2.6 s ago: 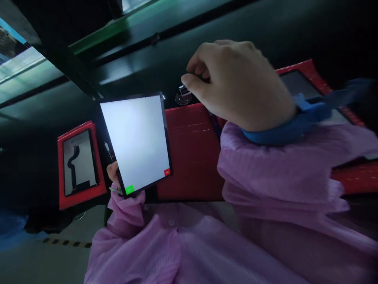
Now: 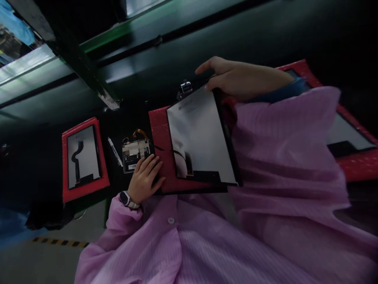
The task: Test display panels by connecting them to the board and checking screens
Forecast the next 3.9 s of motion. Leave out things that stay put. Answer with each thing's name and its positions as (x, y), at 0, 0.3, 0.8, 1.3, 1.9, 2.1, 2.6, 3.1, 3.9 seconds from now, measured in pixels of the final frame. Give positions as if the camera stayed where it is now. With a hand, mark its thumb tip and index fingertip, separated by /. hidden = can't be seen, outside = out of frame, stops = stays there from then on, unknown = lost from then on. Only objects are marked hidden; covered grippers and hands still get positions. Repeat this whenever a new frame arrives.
display panel with black flex cable: (201, 137) (193, 137) (186, 141) stops
orange ribbon cable: (140, 133) (140, 133) (140, 133) (153, 129) (151, 131) (151, 133) (152, 141) hidden hidden
left hand: (164, 177)/(165, 163) (160, 172)/(163, 156) (159, 172)/(164, 159) (154, 135)/(154, 119) (152, 135)/(153, 120) (152, 135)/(153, 132) (151, 142)/(152, 144) stops
right hand: (207, 89)/(194, 78) (203, 95)/(195, 83) (190, 97)/(194, 97) (160, 130)/(173, 134) (161, 137)/(161, 135) (159, 137)/(158, 135) (159, 144)/(157, 143) (159, 142)/(159, 143) (157, 140)/(159, 142)

